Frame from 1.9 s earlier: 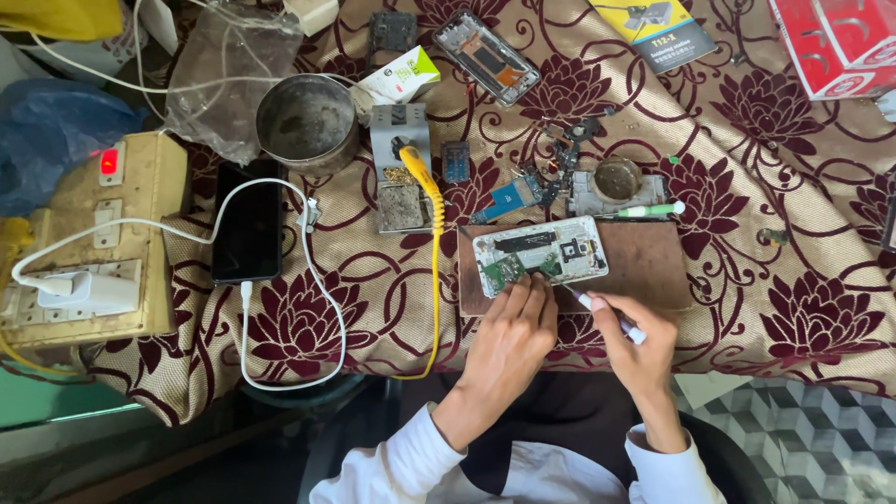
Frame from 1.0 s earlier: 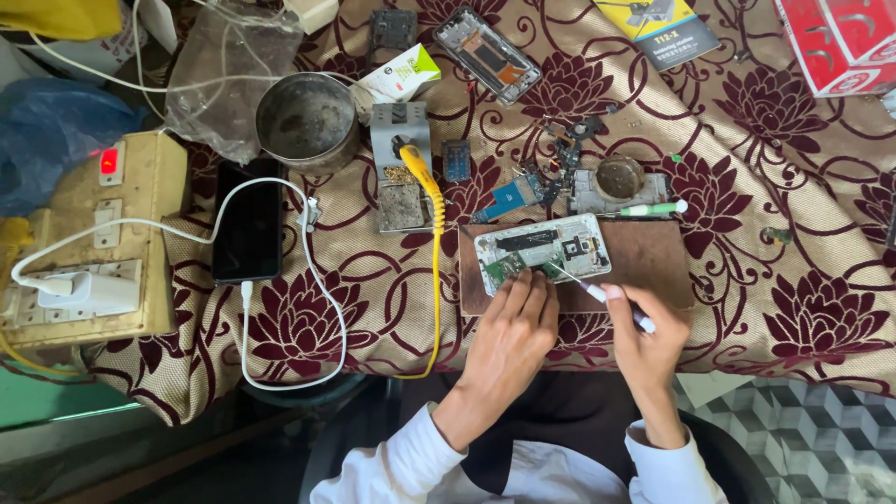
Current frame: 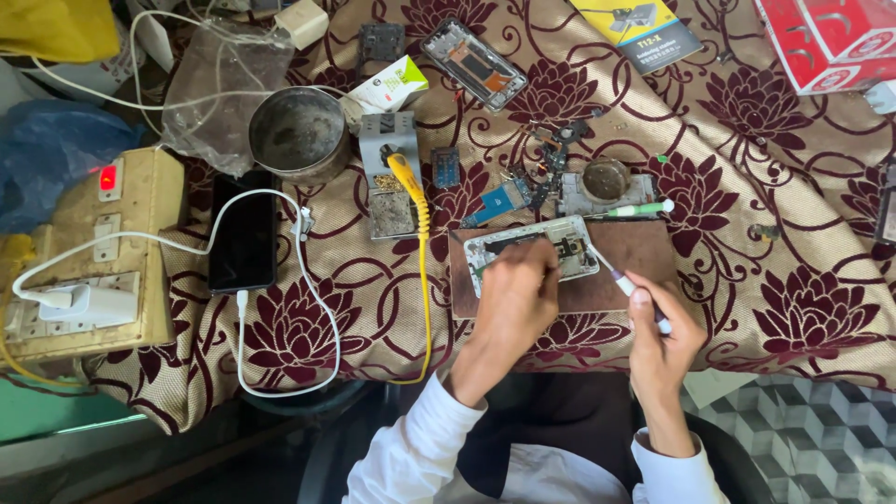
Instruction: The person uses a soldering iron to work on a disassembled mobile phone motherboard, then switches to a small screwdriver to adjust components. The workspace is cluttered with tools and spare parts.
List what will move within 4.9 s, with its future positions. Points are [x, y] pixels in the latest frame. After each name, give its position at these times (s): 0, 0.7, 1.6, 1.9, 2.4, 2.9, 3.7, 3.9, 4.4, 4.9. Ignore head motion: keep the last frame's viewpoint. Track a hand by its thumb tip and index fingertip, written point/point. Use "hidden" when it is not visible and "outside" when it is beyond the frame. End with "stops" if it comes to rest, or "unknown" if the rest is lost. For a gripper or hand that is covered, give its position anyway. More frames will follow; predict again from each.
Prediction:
purple and white screwdriver: [633, 293] [607, 315] [626, 312] [619, 291] [636, 296] [587, 328] [586, 333] [584, 335] [582, 316] [589, 316]
small green circuit board: hidden [547, 259] [540, 275] [554, 282] [548, 285] [536, 282] [537, 280] [537, 285] [548, 292] [543, 286]
left hand: [549, 273]/[548, 262] [521, 229]/[542, 236] [516, 244]/[524, 206] [541, 252]/[552, 221] [542, 248]/[583, 246] [518, 249]/[528, 276] [516, 249]/[530, 278] [515, 247]/[534, 281] [530, 248]/[545, 291] [524, 248]/[537, 283]
right hand: [636, 291]/[632, 274] [611, 321]/[605, 301] [625, 307]/[601, 314] [556, 288]/[582, 276] [570, 286]/[596, 271] [599, 335]/[602, 332] [578, 329]/[582, 318] [578, 332]/[580, 321] [591, 326]/[583, 315] [598, 322]/[591, 311]

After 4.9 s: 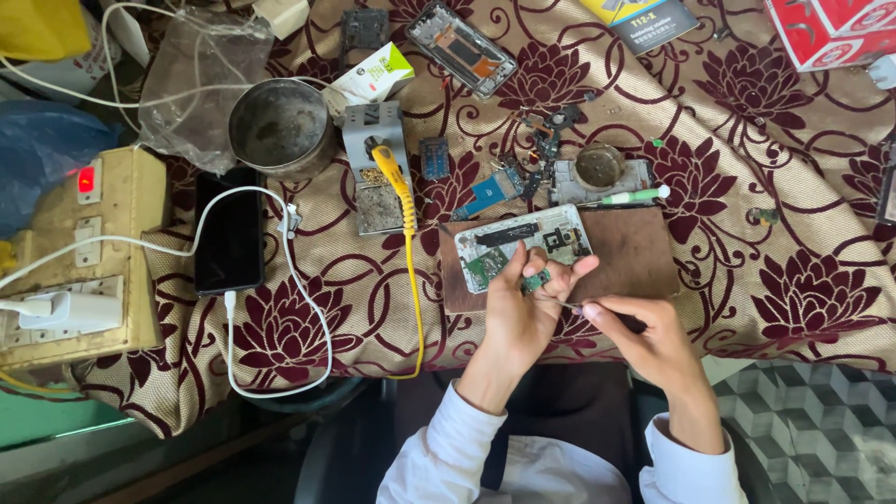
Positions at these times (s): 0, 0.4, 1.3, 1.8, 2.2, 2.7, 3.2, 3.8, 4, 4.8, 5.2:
purple and white screwdriver: [582, 309] [578, 316] [590, 331] [609, 295] [612, 294] [630, 254] [623, 242] [585, 190] [521, 146] [594, 171] [600, 191]
small green circuit board: [535, 280] [532, 279] [537, 283] [549, 286] [558, 291] [578, 268] [563, 257] [566, 244] stops
small dark phone component: hidden hidden hidden hidden hidden hidden hidden hidden hidden [558, 194] [541, 219]
left hand: [515, 242]/[528, 277] [511, 241]/[525, 273] [518, 239]/[534, 279] [535, 249]/[574, 246] [540, 251]/[578, 240] [571, 280]/[575, 300] [542, 398]/[567, 393] [543, 455]/[567, 457] [542, 464]/[570, 461] [570, 404]/[584, 390] [542, 348]/[548, 329]
right hand: [592, 315]/[585, 304] [580, 319]/[577, 306] [588, 331]/[588, 315] [555, 304]/[572, 287] [559, 305]/[594, 307] [595, 260]/[596, 253] [581, 250]/[591, 250] [561, 202]/[570, 193] [518, 173]/[526, 166] [553, 207]/[583, 203] [556, 214]/[585, 225]

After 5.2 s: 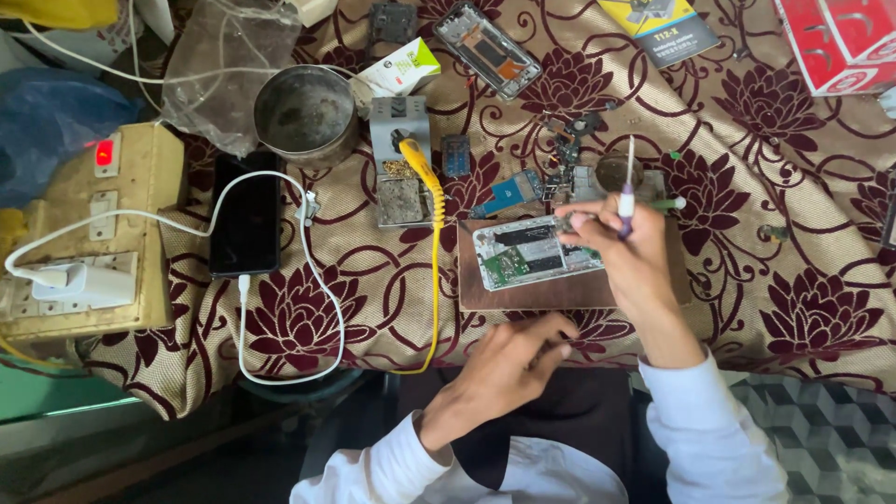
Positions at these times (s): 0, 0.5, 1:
purple and white screwdriver: [627, 200] [643, 254] [633, 265]
small dark phone component: [566, 224] [571, 262] [574, 256]
left hand: [562, 353]/[569, 334] [532, 352]/[564, 326] [553, 345]/[563, 329]
right hand: [580, 220]/[610, 233] [586, 262]/[619, 282] [590, 258]/[614, 288]

